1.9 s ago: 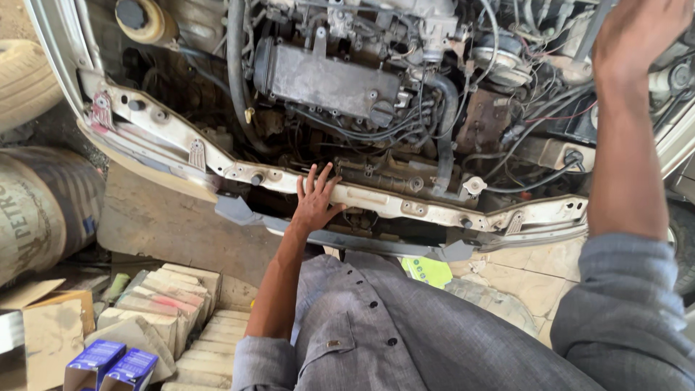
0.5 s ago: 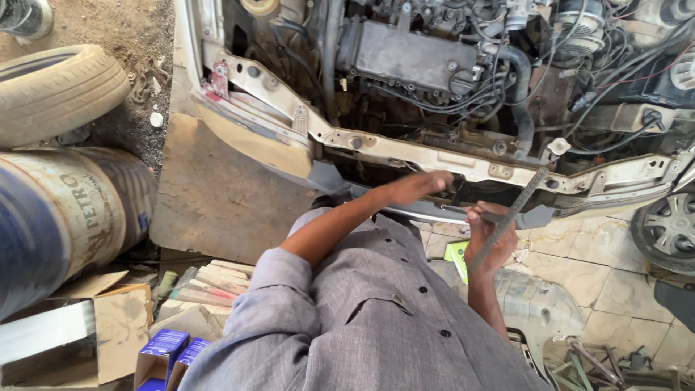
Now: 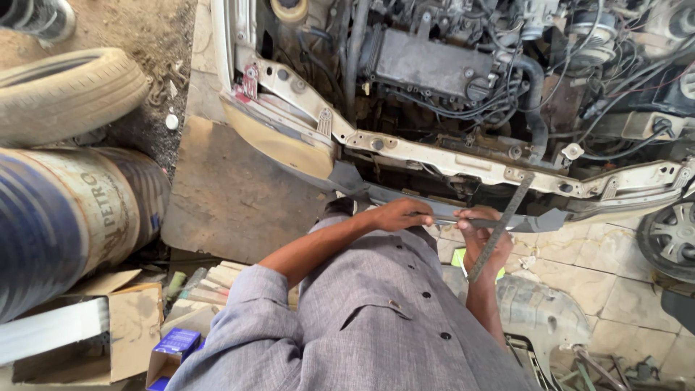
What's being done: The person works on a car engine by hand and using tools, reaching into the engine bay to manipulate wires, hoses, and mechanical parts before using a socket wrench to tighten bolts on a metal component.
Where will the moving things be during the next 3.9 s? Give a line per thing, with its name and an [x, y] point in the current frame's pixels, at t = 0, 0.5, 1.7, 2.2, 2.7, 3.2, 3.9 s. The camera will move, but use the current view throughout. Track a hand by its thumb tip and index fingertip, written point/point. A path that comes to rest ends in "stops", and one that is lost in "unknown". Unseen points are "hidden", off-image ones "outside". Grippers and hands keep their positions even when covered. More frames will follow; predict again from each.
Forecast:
T-handle socket wrench: [469, 222] [488, 222] [398, 203] [407, 202] [401, 208] [395, 213] [423, 155]
left hand: [431, 222]/[431, 221] [437, 226]/[427, 225] [351, 188]/[338, 176] [295, 116]/[288, 103] [293, 132]/[283, 114] [366, 205]/[379, 177] [397, 157]/[400, 151]
right hand: [459, 221]/[467, 213] [512, 239]/[517, 214] [418, 206]/[411, 203] [425, 215]/[420, 211] [416, 224]/[412, 219] [415, 235]/[409, 229] [455, 239]/[454, 226]

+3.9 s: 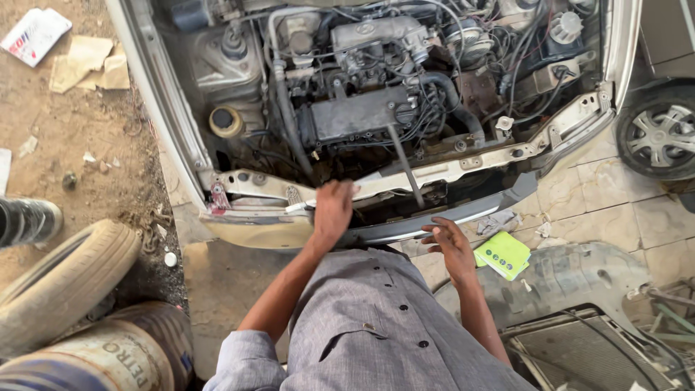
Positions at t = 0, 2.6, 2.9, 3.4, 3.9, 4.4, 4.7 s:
T-handle socket wrench: [371, 178] hidden hidden hidden hidden hidden outside
right hand: [437, 231]/[433, 221] [451, 307]/[447, 306] [451, 304]/[447, 303] [449, 303]/[445, 302] [453, 293]/[450, 292] [472, 263]/[470, 261] [484, 250]/[480, 244]

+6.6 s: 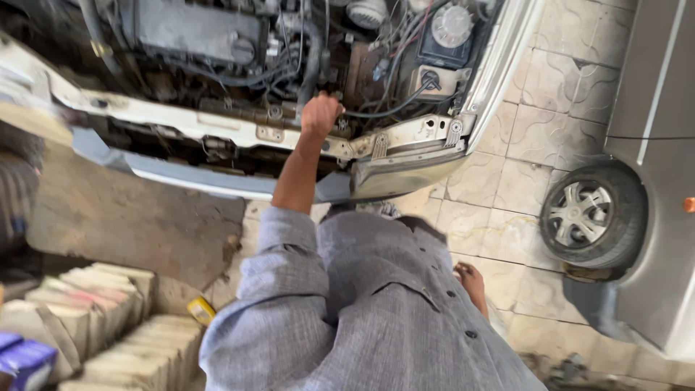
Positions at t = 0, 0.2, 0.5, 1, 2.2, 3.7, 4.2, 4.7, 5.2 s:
silver radiator cap: hidden hidden [318, 113] [301, 111] [286, 93] [315, 107] [316, 99] [322, 110] [323, 105]
left hand: [335, 104]/[330, 100] [329, 92]/[321, 91] [326, 116]/[311, 114] [303, 103]/[297, 110] [291, 88]/[288, 87] [322, 118]/[307, 109] [316, 115]/[317, 109] [319, 119]/[315, 112] [337, 112]/[318, 117]
right hand: [454, 257]/[454, 252] [463, 250]/[461, 245] [482, 240]/[475, 238] [483, 215]/[479, 212] [471, 222]/[469, 217] [465, 216]/[465, 214] [460, 195]/[460, 193] [459, 205]/[459, 202] [460, 213]/[458, 209]

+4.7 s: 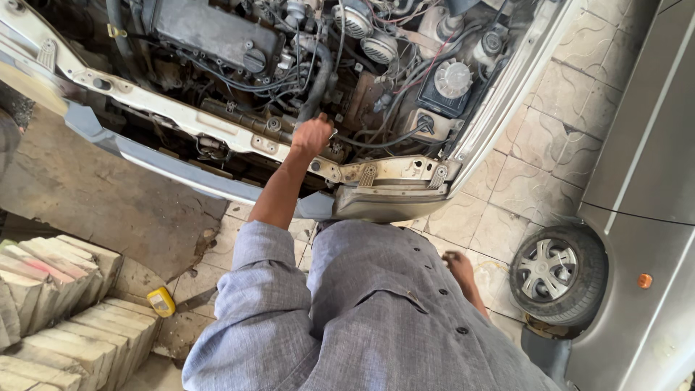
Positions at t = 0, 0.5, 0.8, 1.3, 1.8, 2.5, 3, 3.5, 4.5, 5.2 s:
silver radiator cap: [329, 130] [330, 127] [334, 130] hidden hidden [337, 127] [331, 157] stops
black coolant reservoir cap with hose: [426, 123] [426, 123] [426, 123] [426, 123] [426, 123] [426, 123] [426, 123] [425, 151] [453, 187] [458, 216]
left hand: [325, 138]/[323, 131] [343, 136]/[324, 136] [345, 133]/[327, 125] [337, 131]/[329, 127] [329, 132]/[332, 129] [333, 139]/[347, 122] [353, 188]/[352, 175] [341, 286]/[337, 277] [335, 292]/[334, 286] [338, 285]/[337, 280]
right hand: [441, 249]/[441, 246] [440, 257]/[439, 252] [444, 253]/[443, 250] [442, 262]/[441, 259] [446, 260]/[446, 258] [448, 267]/[448, 263] [447, 177]/[449, 170] [420, 164]/[418, 142] [447, 192]/[450, 173] [452, 222]/[450, 207]

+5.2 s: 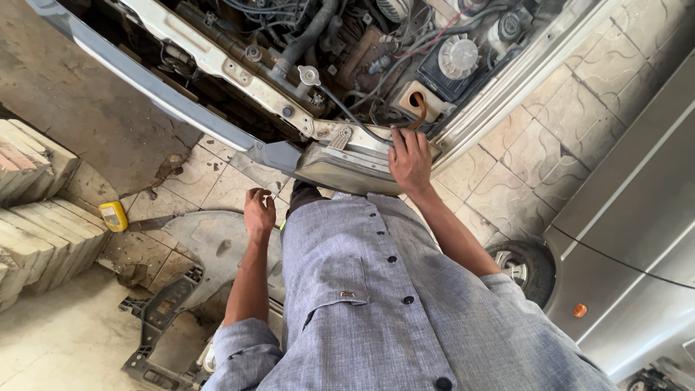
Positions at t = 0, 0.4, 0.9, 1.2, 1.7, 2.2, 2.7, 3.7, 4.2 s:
black coolant reservoir cap with hose: [397, 139] [394, 92] [391, 79] [398, 89] [395, 89] [392, 89] [387, 85] [392, 85] [415, 64]
small silver bolt: [266, 199] [264, 201] [259, 204] [256, 203] [253, 206] [251, 202] [248, 204] [249, 183] hidden
left hand: [268, 197]/[269, 193] [267, 199]/[268, 196] [261, 202]/[262, 198] [260, 202]/[261, 198] [258, 203]/[258, 199] [255, 200]/[255, 197] [251, 201]/[251, 197] [253, 178]/[252, 175] [320, 108]/[322, 99]
right hand: [392, 147]/[392, 128] [393, 104]/[387, 82] [398, 91]/[382, 73] [401, 99]/[397, 79] [401, 95]/[392, 81] [394, 95]/[393, 87] [386, 96]/[389, 84] [390, 96]/[399, 75] [387, 134]/[391, 124]

